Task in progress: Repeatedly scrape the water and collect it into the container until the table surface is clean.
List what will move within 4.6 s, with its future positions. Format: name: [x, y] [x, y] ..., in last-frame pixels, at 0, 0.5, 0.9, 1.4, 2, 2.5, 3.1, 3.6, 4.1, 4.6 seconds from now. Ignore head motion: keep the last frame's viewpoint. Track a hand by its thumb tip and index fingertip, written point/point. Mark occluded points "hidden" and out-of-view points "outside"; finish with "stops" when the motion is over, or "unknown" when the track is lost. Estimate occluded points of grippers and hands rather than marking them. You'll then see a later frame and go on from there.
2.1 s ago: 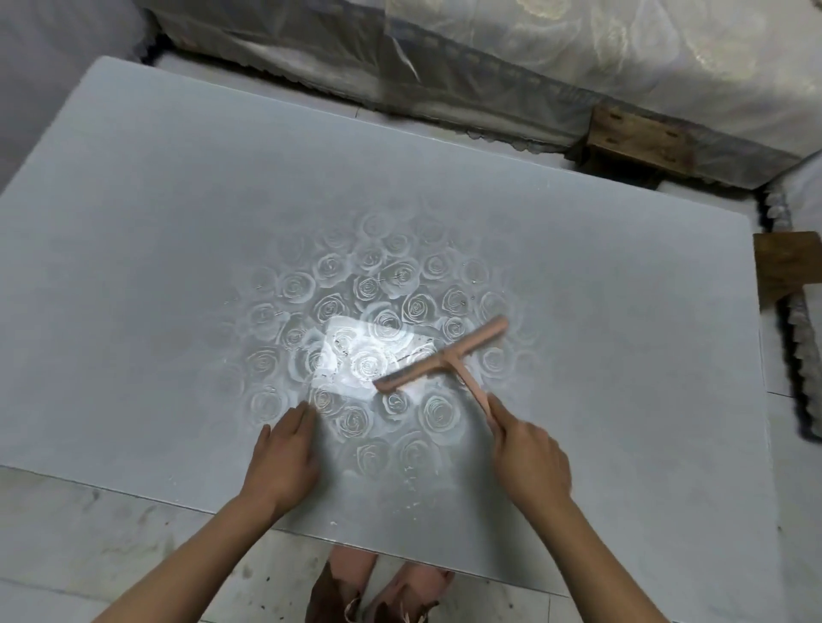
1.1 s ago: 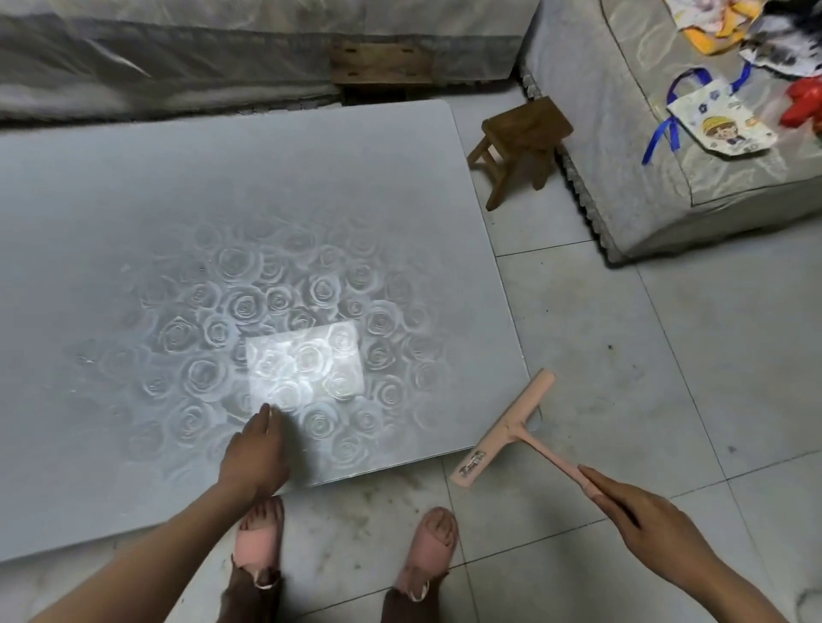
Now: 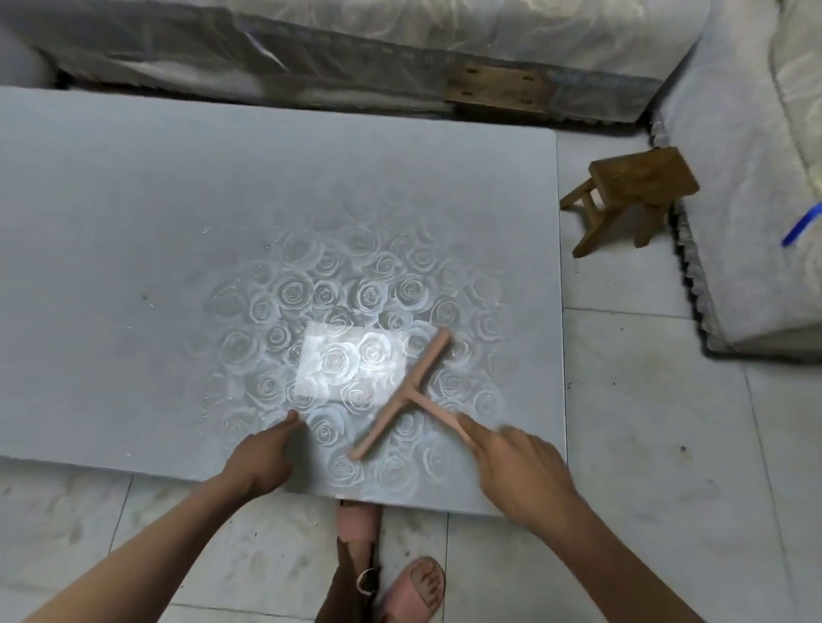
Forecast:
pink squeegee: [412, 394] [328, 362] [274, 317] [236, 284] [225, 247] [228, 215] [159, 258] [140, 262] [147, 253] [44, 223]
left hand: [277, 456]/[301, 408] [217, 428]/[220, 396] [162, 408]/[156, 381] [152, 378]/[157, 361] [171, 355]/[151, 333] [163, 363]/[152, 336] [145, 369]/[151, 332] [144, 369]/[148, 330] [24, 399]/[18, 387] outside
right hand: [479, 441]/[457, 400] [390, 400]/[368, 361] [333, 360]/[314, 320] [297, 310]/[272, 281] [284, 236]/[265, 233] [275, 178]/[256, 186] [205, 207]/[184, 220] [179, 205]/[159, 222] [175, 180]/[156, 203] [16, 148]/[16, 176]

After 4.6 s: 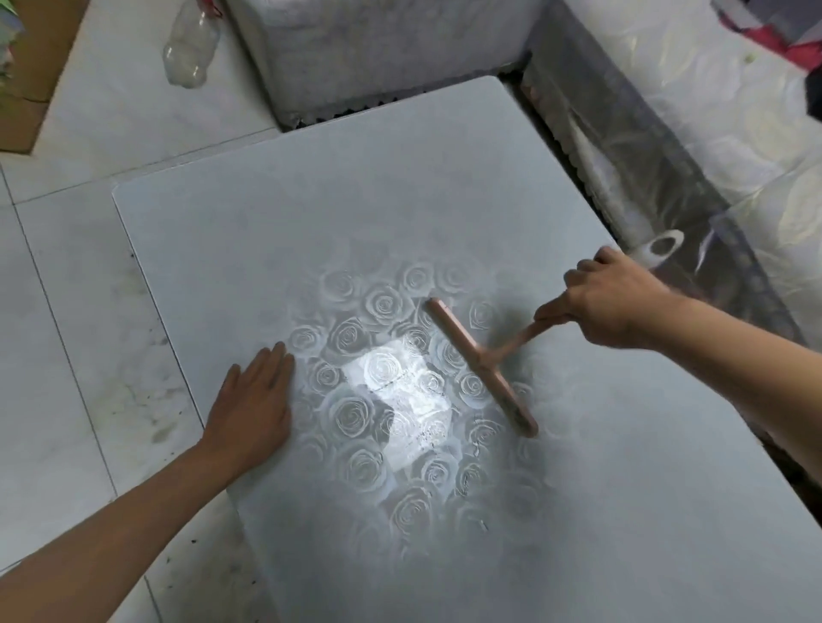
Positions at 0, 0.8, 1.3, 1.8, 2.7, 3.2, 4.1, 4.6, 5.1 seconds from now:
pink squeegee: [489, 361] [448, 390] [446, 438] [499, 460] [573, 568] [543, 479] [392, 511] [379, 535] outside
left hand: [284, 396]/[288, 347] [272, 397]/[292, 351] [274, 395]/[291, 352] [289, 432]/[302, 377] [287, 568]/[287, 502] [266, 562]/[241, 534] [248, 558]/[265, 554] [240, 591]/[221, 541] outside/[241, 613]
right hand: [560, 301]/[518, 301] [508, 450]/[479, 400] [499, 503]/[473, 447] [553, 528]/[534, 489] outside/[651, 582] [643, 479]/[601, 455] [491, 500]/[447, 484] [474, 553]/[431, 519] outside

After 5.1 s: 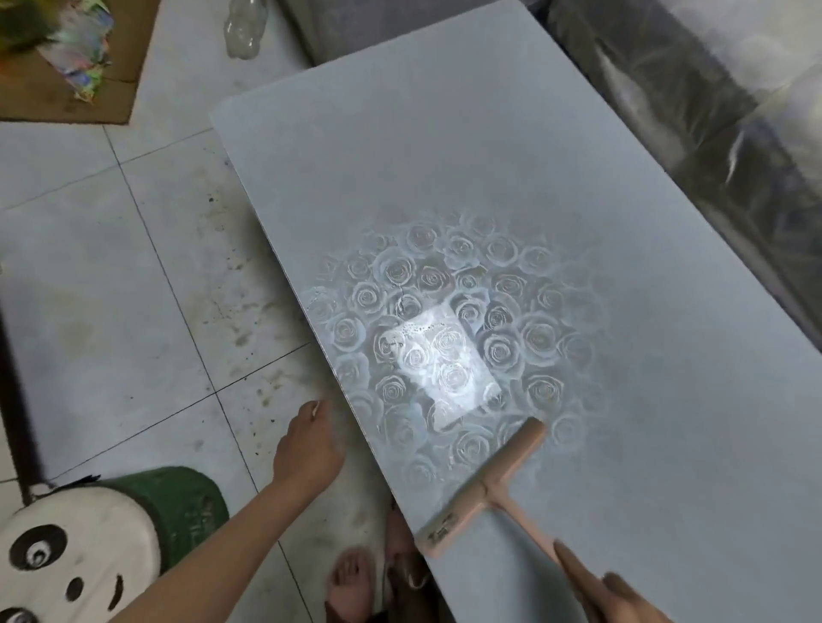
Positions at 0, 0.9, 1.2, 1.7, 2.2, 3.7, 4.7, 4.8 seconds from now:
pink squeegee: [496, 493] [416, 383] [439, 451] [516, 526] outside [554, 620] [443, 423] [436, 408]
left hand: [325, 436]/[323, 396] [289, 477]/[300, 442] [300, 476]/[312, 441] [351, 530]/[361, 485] outside/[495, 621] [399, 597]/[395, 565] [384, 525]/[387, 506] [379, 515]/[381, 494]
right hand: [563, 557]/[555, 490] [451, 462]/[442, 412] [481, 540]/[468, 474] outside/[561, 576] outside outside [483, 497]/[471, 446] [478, 475]/[460, 434]

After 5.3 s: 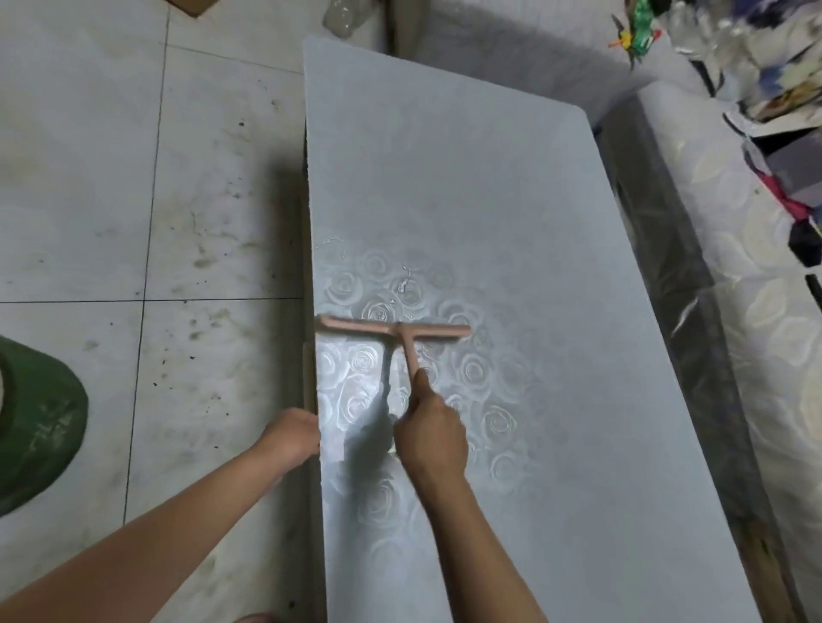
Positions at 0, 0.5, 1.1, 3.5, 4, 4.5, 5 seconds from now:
pink squeegee: [406, 334] [411, 337] [583, 590] outside outside outside [540, 586]
left hand: [314, 438]/[329, 441] [316, 432]/[327, 440] [442, 540]/[432, 501] outside outside outside [440, 622]/[450, 576]
right hand: [422, 408]/[419, 366] [424, 414]/[423, 370] outside outside outside outside outside

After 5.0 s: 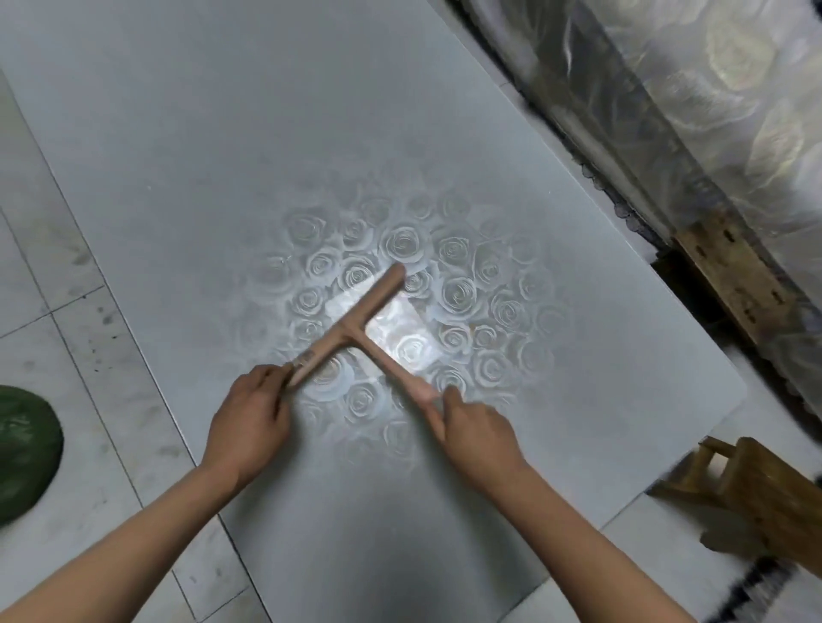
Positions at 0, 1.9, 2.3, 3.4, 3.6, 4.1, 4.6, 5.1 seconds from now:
pink squeegee: [356, 335] [85, 208] [282, 273] [281, 184] [283, 185] [197, 151] outside hidden
left hand: [276, 401]/[288, 368] [87, 424]/[79, 421] [90, 402]/[116, 424] [110, 261]/[83, 238] [94, 267]/[84, 262] [82, 267]/[86, 259] outside outside
right hand: [426, 401]/[447, 395] [123, 238]/[183, 262] [351, 343]/[375, 381] [367, 183]/[405, 203] [351, 176]/[395, 199] [255, 137]/[310, 156] [63, 170]/[120, 171] unknown

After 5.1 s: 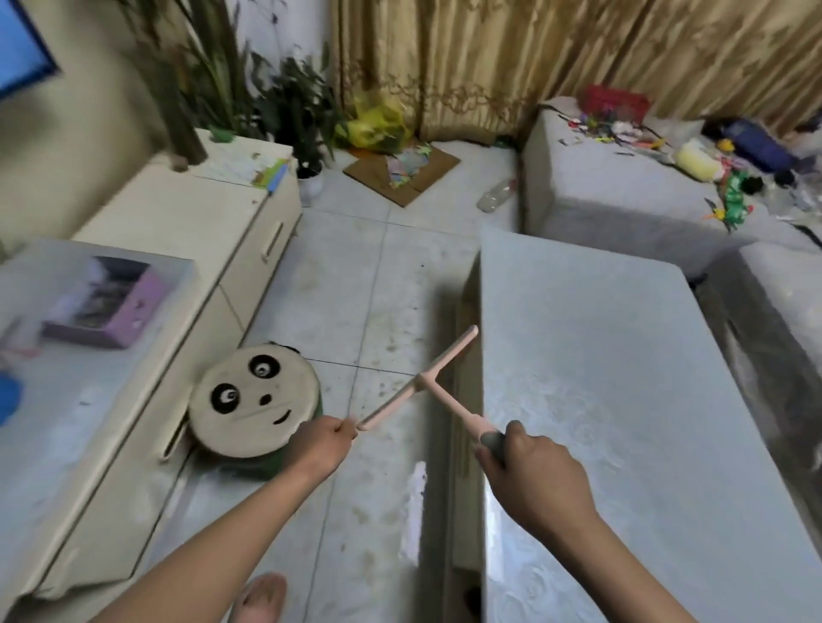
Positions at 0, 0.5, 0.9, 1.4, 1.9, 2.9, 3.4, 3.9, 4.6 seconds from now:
pink squeegee: [428, 382] [151, 287] [109, 273] [156, 279] [217, 291] [503, 376] [568, 404] [526, 366] [544, 348]
purple rectangular container: [107, 303] [107, 303] [107, 303] [104, 305] [123, 305] [380, 344] [438, 348] [449, 350] [446, 356]
left hand: [348, 414]/[353, 443] [68, 362]/[69, 361] [77, 312]/[84, 332] [85, 335]/[84, 328] [83, 343]/[88, 334] [374, 382]/[376, 371] [442, 374]/[442, 365] [461, 376]/[460, 366] [464, 380]/[453, 374]
right hand: [475, 433]/[503, 455] [191, 331]/[219, 347] [145, 307]/[167, 322] [183, 313]/[203, 328] [238, 330]/[258, 352] [543, 422]/[561, 451] [625, 440]/[640, 460] [583, 389]/[578, 391] [598, 350]/[596, 363]

